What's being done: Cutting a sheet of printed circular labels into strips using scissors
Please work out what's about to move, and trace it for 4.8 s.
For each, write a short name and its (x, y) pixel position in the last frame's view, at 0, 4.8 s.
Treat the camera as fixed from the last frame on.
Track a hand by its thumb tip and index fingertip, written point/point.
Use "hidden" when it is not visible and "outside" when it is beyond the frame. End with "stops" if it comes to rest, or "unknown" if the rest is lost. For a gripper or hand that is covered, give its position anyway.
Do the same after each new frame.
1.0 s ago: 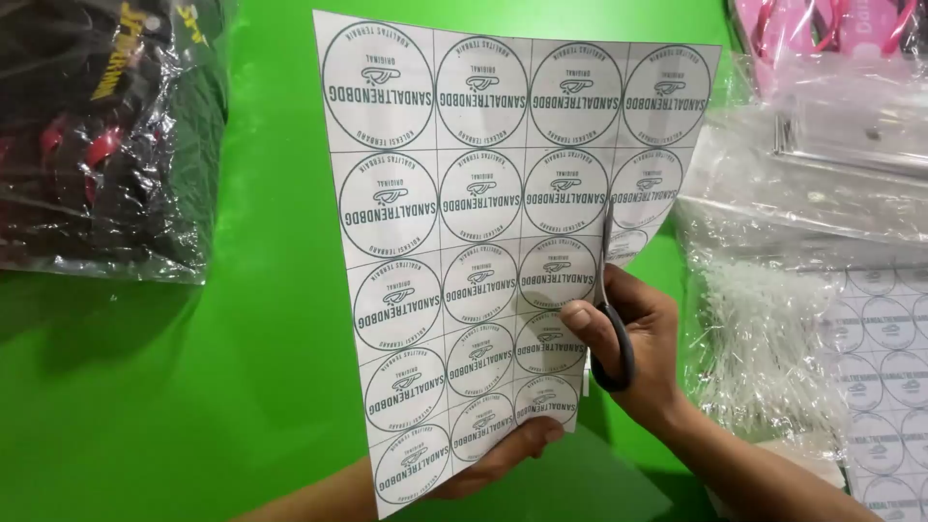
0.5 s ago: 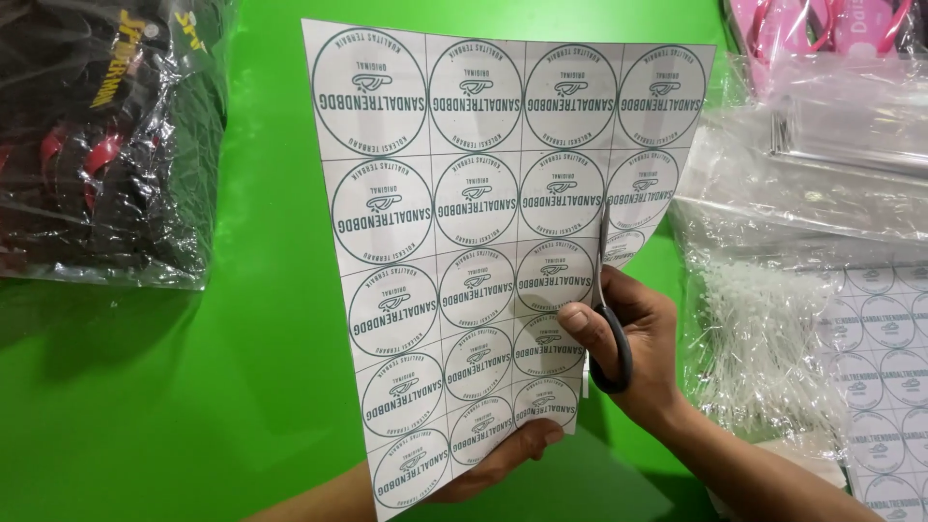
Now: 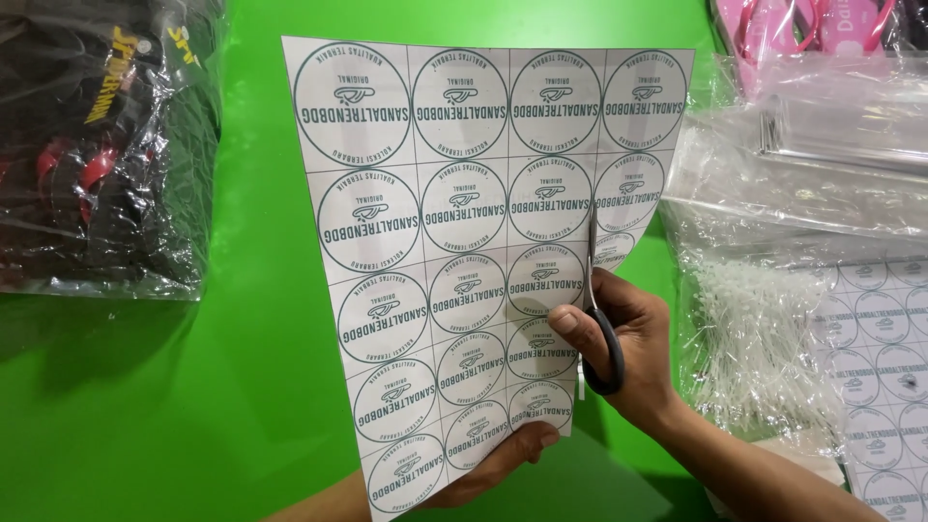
black-handled scissors: (593, 304) (612, 290)
right hand: (553, 313)/(559, 309) (574, 295)/(586, 313)

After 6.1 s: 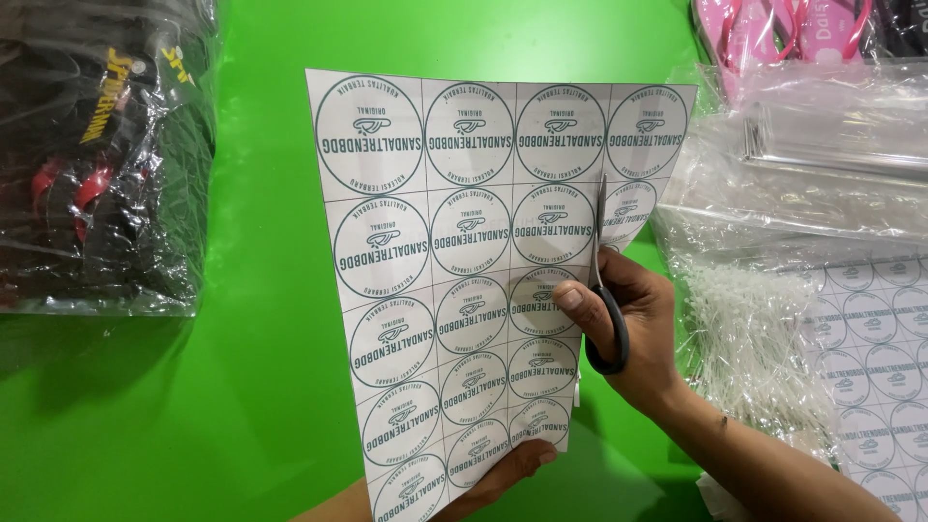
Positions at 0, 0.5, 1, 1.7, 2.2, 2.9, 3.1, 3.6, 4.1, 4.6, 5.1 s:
black-handled scissors: (599, 283) (598, 281) (605, 279) (603, 278) (600, 268) (572, 244) (572, 243) (582, 236) (609, 150) (524, 197) (525, 196)
sheet of printed circular labels: (473, 278) (473, 278) (476, 282) (477, 282) (481, 280) (461, 275) (464, 276) (462, 267) (458, 191) (436, 243) (429, 242)
left hand: (499, 462)/(545, 453) (531, 456)/(534, 450) outside/(549, 504) (549, 463)/(535, 459) (551, 449)/(538, 457) (543, 438)/(526, 450) (545, 440)/(532, 453) (543, 441)/(549, 437) (301, 224)/(390, 195) (381, 248)/(395, 268) (375, 238)/(388, 279)
right hand: (559, 288)/(555, 284) (557, 286)/(569, 299) (554, 273)/(564, 281) (564, 282)/(562, 286) (561, 276)/(550, 266) (533, 248)/(536, 266) (535, 249)/(524, 242) (535, 235)/(535, 245) (551, 150)/(566, 173) (487, 199)/(499, 208) (502, 198)/(507, 205)

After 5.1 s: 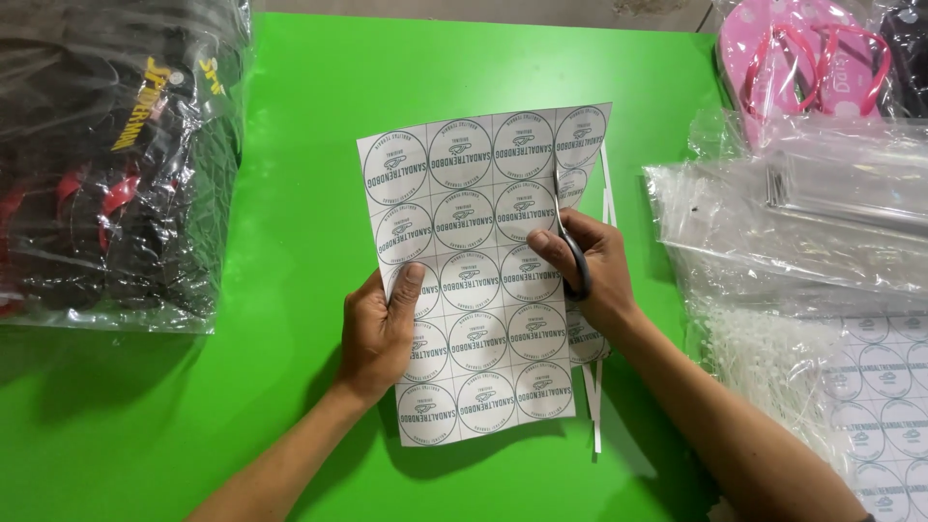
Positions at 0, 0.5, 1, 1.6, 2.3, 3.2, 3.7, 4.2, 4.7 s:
black-handled scissors: (563, 232) (570, 231) (570, 228) (571, 228) (576, 225) (578, 223) (582, 220) stops
sheet of printed circular labels: (470, 276) (477, 277) (477, 277) (477, 277) (483, 285) stops
strip of printed circular labels: (579, 246) (591, 248) (594, 249) (595, 249) (599, 254) (599, 255) (604, 258) stops
left hand: (417, 269)/(425, 310) (426, 268)/(437, 307) (427, 265)/(440, 303) (427, 264)/(440, 304) (432, 276)/(438, 312) (432, 274)/(439, 310) (441, 274)/(442, 314) stops
right hand: (540, 232)/(543, 239) (545, 229)/(549, 236) (545, 228)/(549, 237) (544, 228)/(548, 234) (550, 224)/(552, 231) (552, 225)/(555, 230) (552, 214)/(556, 226) stops

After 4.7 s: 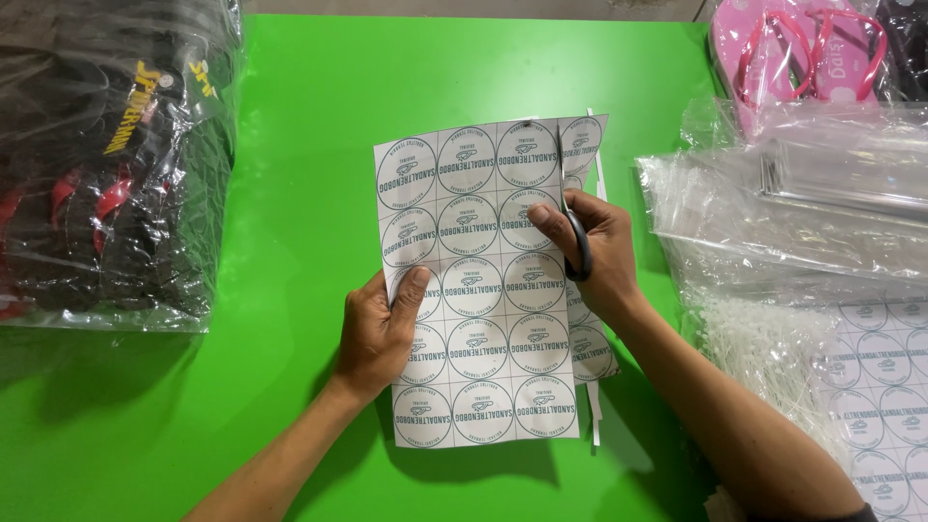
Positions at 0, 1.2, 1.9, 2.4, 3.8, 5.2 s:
black-handled scissors: (567, 209) (571, 208) (569, 207) (529, 235) (545, 301) (519, 367)
sheet of printed circular labels: (473, 283) (477, 286) (475, 284) (414, 224) (360, 166) (392, 174)
strip of printed circular labels: (581, 252) (584, 257) (548, 314) stops
left hand: (427, 270)/(430, 310) (429, 272)/(429, 315) (426, 267)/(432, 310) (370, 246)/(379, 277) (335, 241)/(358, 244) (368, 274)/(373, 241)
right hand: (539, 208)/(544, 219) (538, 203)/(545, 221) (537, 206)/(542, 221) (495, 261)/(505, 241) (511, 318)/(511, 299) (493, 398)/(494, 379)

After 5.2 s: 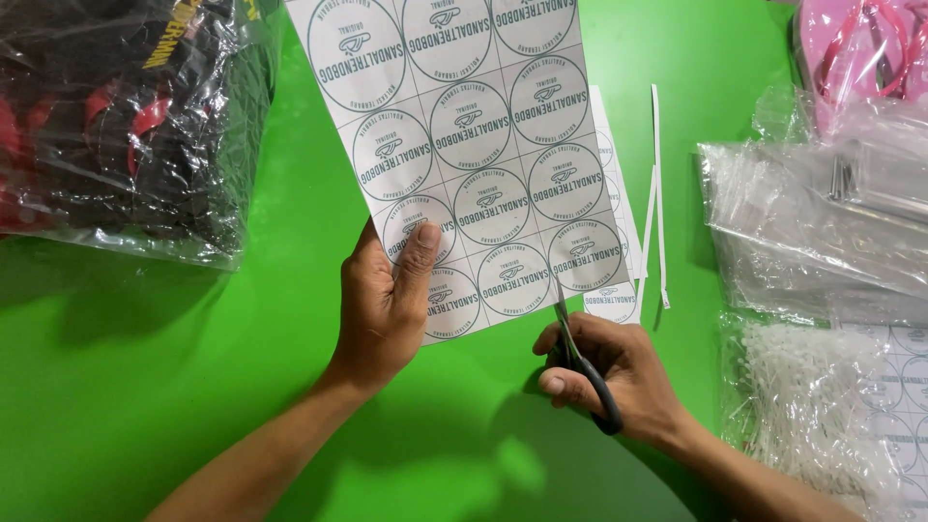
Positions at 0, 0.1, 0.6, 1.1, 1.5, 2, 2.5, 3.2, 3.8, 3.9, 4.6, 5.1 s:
sheet of printed circular labels: (470, 122) (470, 120) (471, 123) (470, 123) (471, 123) (473, 124) (472, 124) (471, 126) (472, 125) (472, 126) (495, 144) (494, 143)
left hand: (431, 231)/(435, 196) (431, 231)/(434, 195) (430, 233)/(432, 192) (430, 236)/(431, 192) (430, 236)/(430, 191) (430, 237)/(432, 194) (430, 237)/(431, 194) (429, 238)/(432, 197) (431, 239)/(432, 195) (431, 238)/(431, 194) (453, 257)/(452, 214) (452, 256)/(454, 218)
right hand: (543, 380)/(539, 360) (543, 379)/(540, 359) (547, 380)/(542, 360) (547, 385)/(541, 362) (548, 384)/(542, 362) (547, 380)/(543, 364) (545, 376)/(547, 366) (541, 371)/(552, 375) stops

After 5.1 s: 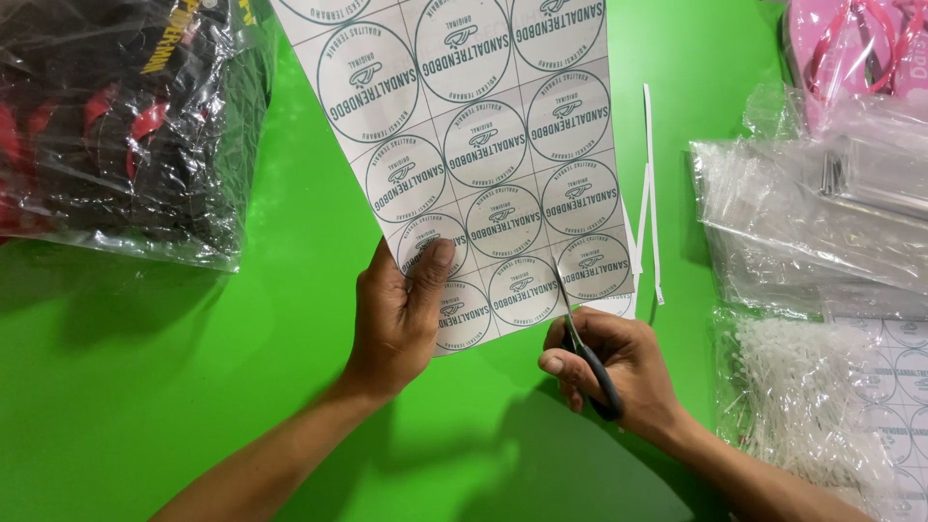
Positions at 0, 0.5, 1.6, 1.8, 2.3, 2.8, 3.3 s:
sheet of printed circular labels: (484, 142) (487, 143) (498, 153) (500, 154) (500, 153) (481, 139) (509, 157)
left hand: (445, 253)/(446, 217) (448, 255)/(447, 216) (457, 263)/(455, 217) (458, 265)/(459, 223) (458, 263)/(456, 221) (443, 253)/(439, 213) (459, 267)/(450, 218)

